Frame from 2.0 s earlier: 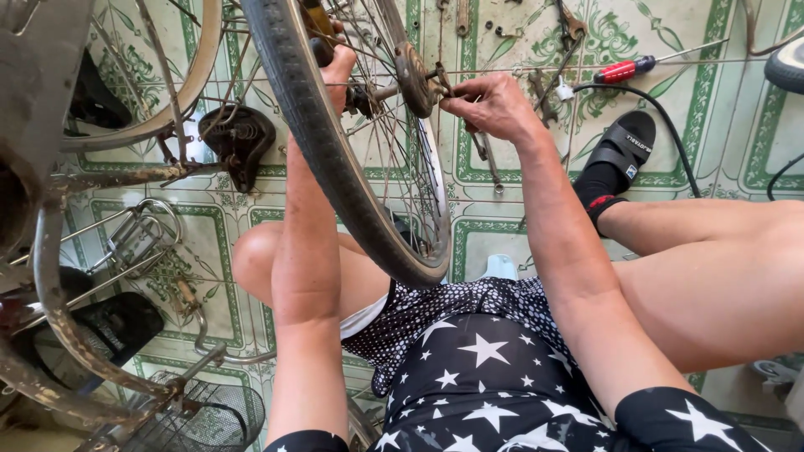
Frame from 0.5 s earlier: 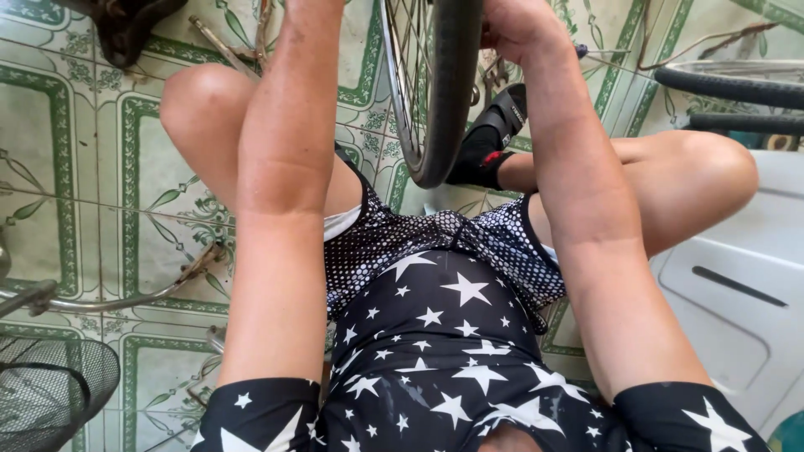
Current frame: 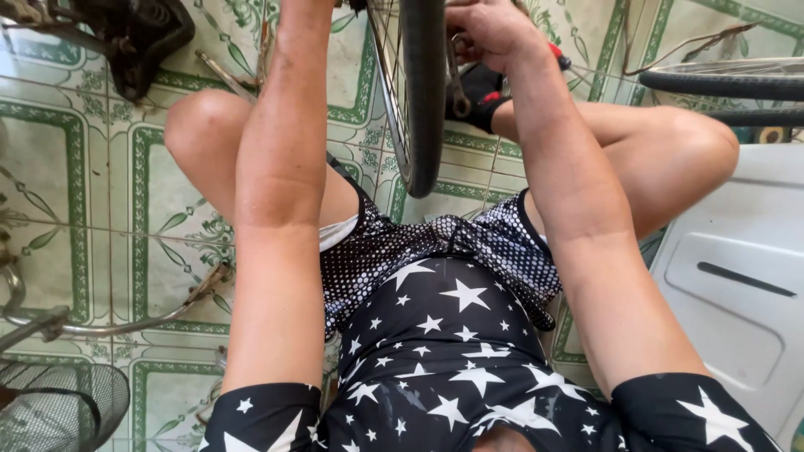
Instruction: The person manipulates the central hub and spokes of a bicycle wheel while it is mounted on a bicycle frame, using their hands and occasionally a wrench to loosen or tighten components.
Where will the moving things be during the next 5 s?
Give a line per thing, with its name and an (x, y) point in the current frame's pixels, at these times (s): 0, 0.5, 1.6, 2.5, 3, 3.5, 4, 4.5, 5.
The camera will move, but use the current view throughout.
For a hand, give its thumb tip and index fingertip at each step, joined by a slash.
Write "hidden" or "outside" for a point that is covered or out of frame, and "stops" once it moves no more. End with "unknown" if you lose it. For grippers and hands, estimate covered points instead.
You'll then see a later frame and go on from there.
bicycle wheel with grey tire: hidden (404, 24) outside outside outside outside outside outside outside
metal combination wrench: (456, 73) (459, 52) outside (477, 22) (474, 17) (466, 56) (481, 26) stops
right hand: (436, 16)/(438, 28) (451, 19)/(446, 21) (475, 8)/outside (471, 11)/outside (468, 4)/outside (458, 31)/(453, 36) (476, 13)/outside (473, 10)/outside (474, 10)/outside

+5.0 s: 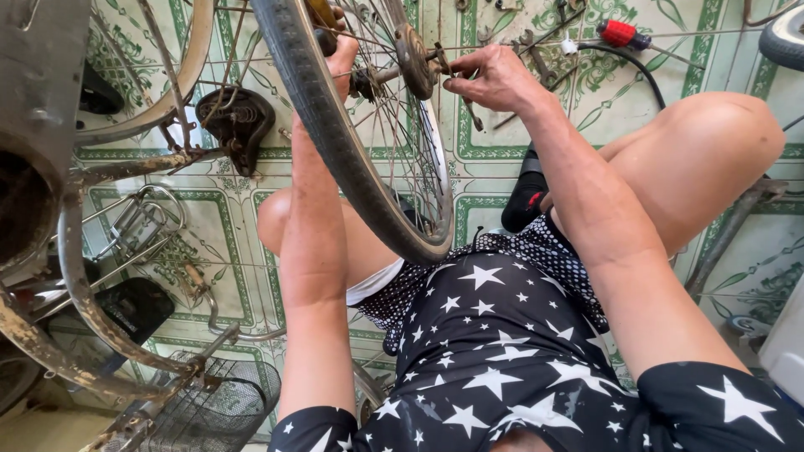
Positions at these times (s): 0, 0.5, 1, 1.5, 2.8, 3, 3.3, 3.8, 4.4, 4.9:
metal combination wrench: (461, 90) (461, 96) (457, 120) (469, 124) (453, 117) (451, 118) (450, 122) (469, 98) (461, 86) (457, 87)
left hand: (344, 35)/(336, 27) (353, 42)/(343, 41) (353, 39)/(343, 47) (349, 35)/(339, 44) (348, 37)/(328, 61) (348, 34)/(330, 61) (346, 34)/(331, 50) (348, 36)/(336, 47) (349, 42)/(337, 54) (351, 46)/(340, 57)
right hand: (451, 85)/(444, 71) (450, 89)/(444, 75) (441, 96)/(445, 98) (451, 110)/(458, 108) (438, 95)/(440, 96) (432, 91)/(439, 96) (433, 100)/(438, 103) (456, 89)/(456, 78) (448, 82)/(445, 67) (446, 82)/(440, 70)

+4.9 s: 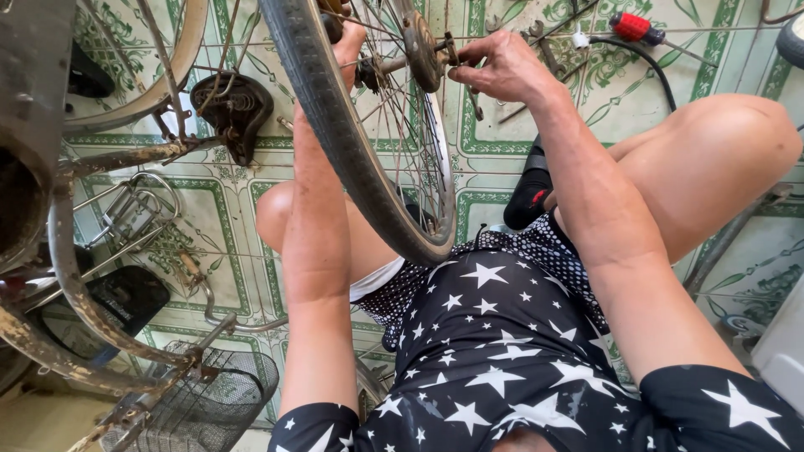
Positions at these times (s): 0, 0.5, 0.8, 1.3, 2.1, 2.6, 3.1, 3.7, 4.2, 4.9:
metal combination wrench: (466, 79) (467, 87) (466, 98) (470, 117) (475, 87) (474, 83) (468, 92) (460, 111) (476, 91) (470, 78)
left hand: (357, 35)/(345, 47) (358, 35)/(347, 49) (357, 36)/(345, 50) (356, 35)/(344, 49) (357, 34)/(346, 48) (360, 38)/(349, 52) (364, 32)/(353, 45) (369, 28)/(350, 24) (364, 25)/(346, 16) (364, 24)/(353, 6)
right hand: (455, 74)/(449, 61) (455, 78)/(453, 67) (451, 82)/(451, 77) (456, 97)/(461, 96) (461, 79)/(461, 65) (462, 76)/(459, 63) (454, 83)/(455, 77) (447, 90)/(452, 92) (464, 83)/(465, 71) (459, 75)/(455, 59)

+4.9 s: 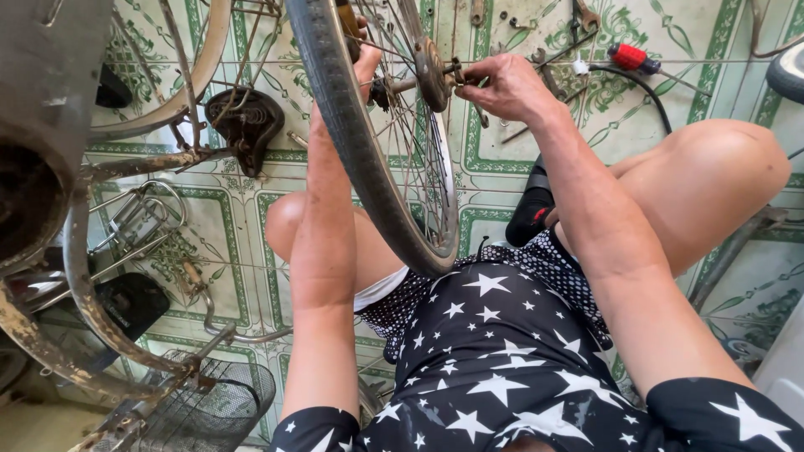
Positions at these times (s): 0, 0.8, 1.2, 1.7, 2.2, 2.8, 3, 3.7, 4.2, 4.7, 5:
metal combination wrench: (471, 95) (465, 127) (478, 123) (474, 101) (475, 86) (473, 85) (473, 100) (490, 107) (479, 100) (478, 99) (476, 120)
left hand: (372, 43)/(363, 27) (368, 44)/(354, 58) (367, 40)/(352, 63) (370, 43)/(359, 33) (373, 46)/(364, 36) (375, 48)/(364, 41) (374, 49)/(364, 42) (372, 40)/(363, 31) (369, 41)/(361, 31) (368, 43)/(360, 37) (369, 42)/(359, 41)
right hand: (460, 93)/(456, 78) (450, 98)/(455, 104) (463, 103)/(467, 104) (460, 92)/(461, 79) (462, 87)/(461, 73) (459, 83)/(457, 73) (460, 92)/(459, 83) (475, 100)/(477, 91) (468, 93)/(464, 80) (464, 90)/(462, 83) (461, 97)/(466, 101)

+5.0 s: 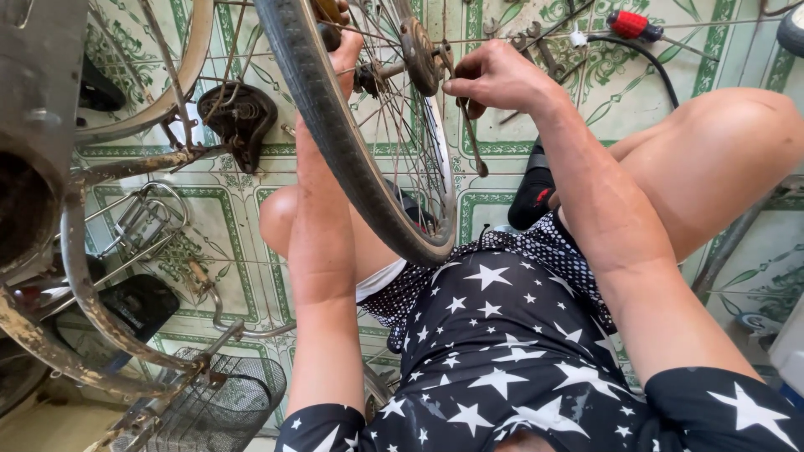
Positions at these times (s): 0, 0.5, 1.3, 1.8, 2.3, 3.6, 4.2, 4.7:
metal combination wrench: (465, 110) (476, 118) (468, 89) (464, 96) (451, 119) (466, 84) (462, 117) (475, 105)
left hand: (349, 34)/(339, 33) (351, 33)/(340, 36) (353, 37)/(342, 49) (352, 37)/(340, 54) (353, 32)/(336, 52) (350, 40)/(343, 43) (351, 38)/(342, 40) (351, 37)/(343, 36)
right hand: (448, 87)/(455, 91) (459, 100)/(467, 98) (454, 80)/(454, 69) (447, 81)/(447, 75) (432, 92)/(439, 99) (452, 77)/(450, 64) (443, 87)/(450, 94) (459, 95)/(462, 87)

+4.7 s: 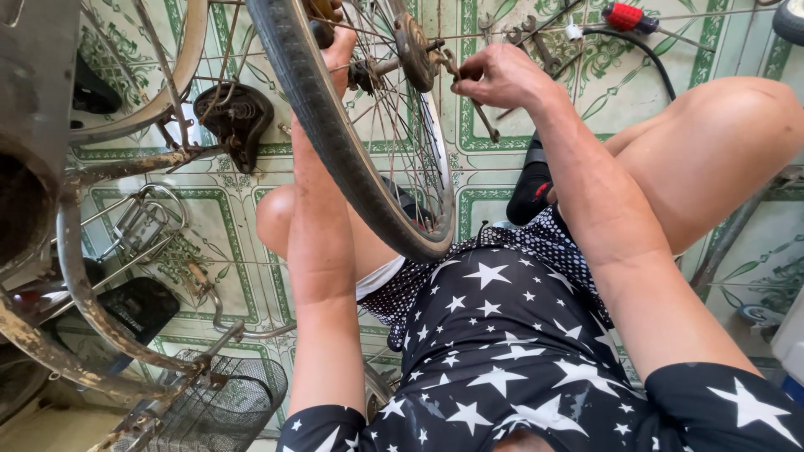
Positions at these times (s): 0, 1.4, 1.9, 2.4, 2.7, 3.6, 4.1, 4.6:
metal combination wrench: (472, 100) (462, 115) (462, 116) (463, 88) (461, 84) (462, 111) (473, 105) (463, 89)
right hand: (457, 90)/(459, 82) (443, 80)/(450, 87) (447, 97)/(453, 97) (451, 77)/(452, 68) (449, 73)/(449, 65) (437, 75)/(445, 85) (456, 89)/(460, 85) (452, 75)/(451, 68)

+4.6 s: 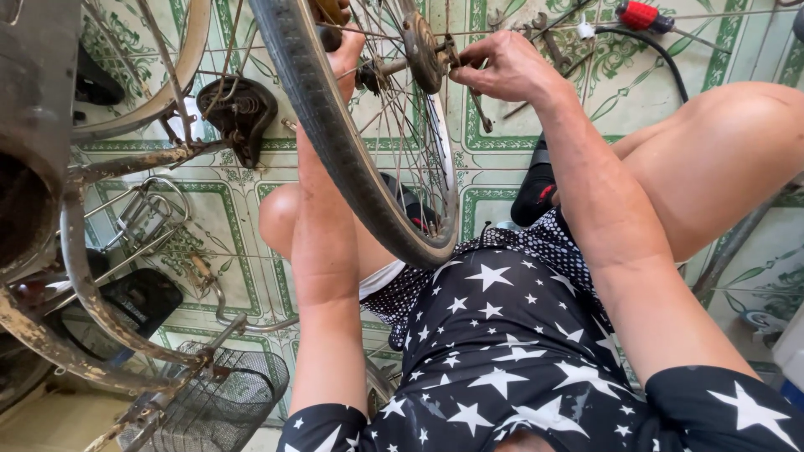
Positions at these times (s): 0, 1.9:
metal combination wrench: (470, 88) (452, 75)
right hand: (459, 74)/(458, 65) (443, 67)/(441, 58)

